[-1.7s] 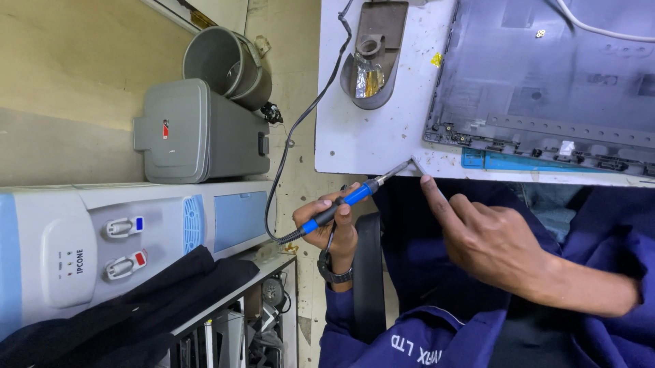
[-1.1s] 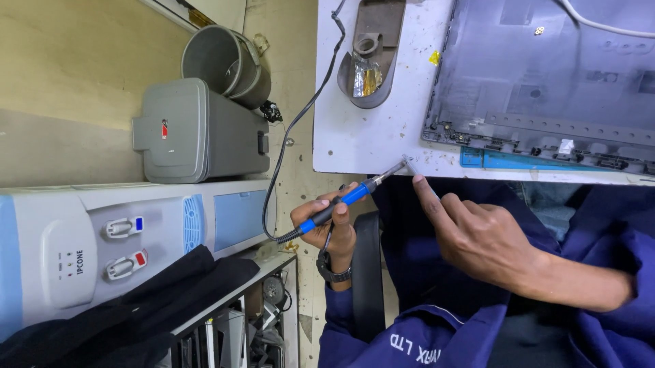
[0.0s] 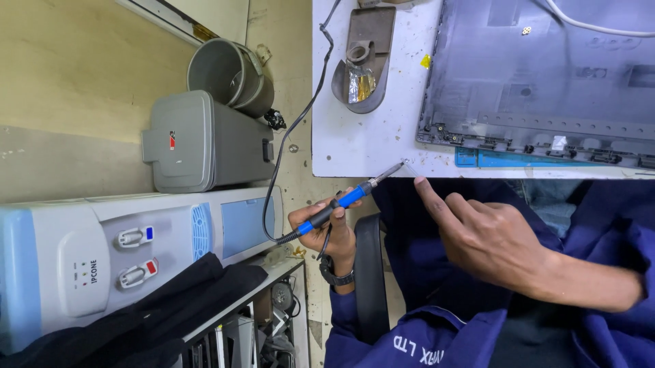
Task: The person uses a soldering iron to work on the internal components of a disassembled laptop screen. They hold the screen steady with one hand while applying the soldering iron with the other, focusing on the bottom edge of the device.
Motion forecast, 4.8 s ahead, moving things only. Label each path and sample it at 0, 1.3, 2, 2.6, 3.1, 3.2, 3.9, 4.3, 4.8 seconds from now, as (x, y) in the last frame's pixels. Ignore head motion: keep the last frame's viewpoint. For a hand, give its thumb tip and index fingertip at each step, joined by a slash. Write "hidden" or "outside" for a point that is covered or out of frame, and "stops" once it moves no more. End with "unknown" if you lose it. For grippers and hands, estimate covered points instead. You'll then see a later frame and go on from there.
blue soldering iron: (338, 204) (337, 204) (337, 206) (341, 209) (341, 210) (342, 207) (342, 209) (344, 210) (348, 213)
thin flat metal file: (416, 174) (414, 174) (415, 175) (413, 168) (415, 166) (415, 164) (411, 165) (421, 158) (408, 170)
left hand: (339, 209)/(321, 209) (336, 207)/(319, 209) (336, 209)/(321, 211) (341, 212)/(323, 214) (343, 213)/(324, 215) (342, 212)/(324, 214) (342, 212)/(325, 214) (348, 217)/(328, 218) (352, 221)/(337, 223)
right hand: (456, 210)/(419, 180) (455, 209)/(414, 179) (455, 210)/(414, 178) (451, 205)/(418, 178) (452, 208)/(420, 177) (454, 210)/(424, 175) (448, 210)/(420, 177) (463, 205)/(436, 164) (448, 203)/(417, 181)

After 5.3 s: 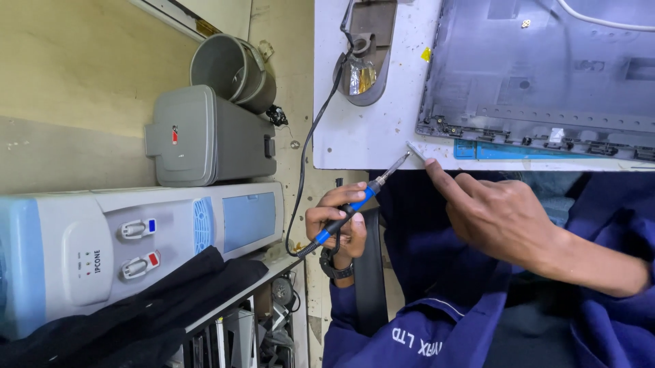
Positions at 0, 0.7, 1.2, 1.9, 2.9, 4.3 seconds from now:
thin flat metal file: (420, 153) (415, 166) (417, 156) (415, 164) (422, 157) (420, 163)
left hand: (357, 214)/(341, 215) (355, 212)/(338, 212) (355, 211)/(337, 212) (359, 217)/(345, 219) (359, 216)/(350, 228) (360, 219)/(353, 220)

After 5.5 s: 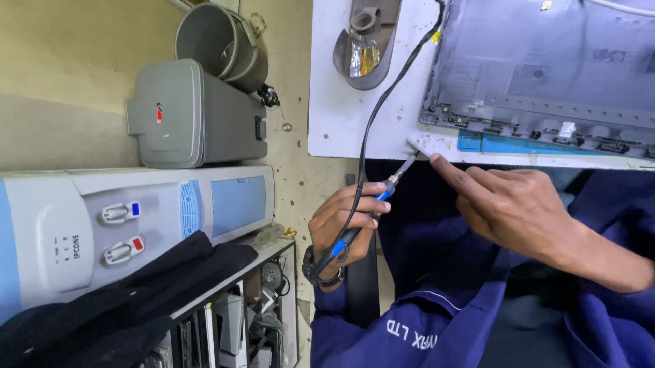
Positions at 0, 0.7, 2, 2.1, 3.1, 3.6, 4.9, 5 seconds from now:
left hand: (377, 206)/(373, 225) (377, 208)/(372, 225) (379, 207)/(362, 217) (379, 206)/(360, 216) (379, 208)/(353, 210) (376, 207)/(361, 224) (379, 212)/(372, 226) (379, 213)/(373, 226)
right hand: (464, 191)/(433, 160) (463, 189)/(433, 157) (470, 191)/(441, 160) (468, 192)/(439, 163) (459, 192)/(431, 163) (463, 194)/(435, 166) (482, 196)/(441, 167) (486, 192)/(442, 166)

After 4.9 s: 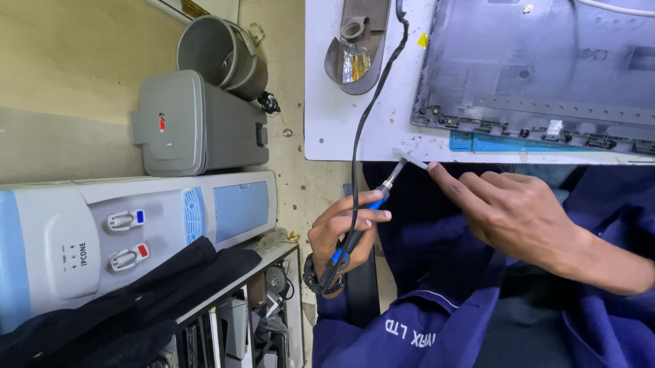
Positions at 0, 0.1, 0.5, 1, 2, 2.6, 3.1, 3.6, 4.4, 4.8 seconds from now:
blue soldering iron: (364, 216) (364, 218) (365, 217) (364, 218) (348, 213) stops
left hand: (374, 213)/(367, 226) (374, 214)/(368, 226) (374, 215)/(369, 227) (376, 216)/(367, 228) (367, 207)/(348, 210) (366, 206)/(350, 205) (370, 209)/(347, 204) (373, 215)/(346, 202) (373, 212)/(351, 209) (368, 208)/(352, 210)
right hand: (477, 195)/(435, 167) (481, 191)/(436, 166) (489, 193)/(442, 167) (498, 190)/(449, 163) (473, 197)/(428, 171) (469, 190)/(431, 167) (464, 196)/(430, 172) (460, 198)/(430, 174) stops

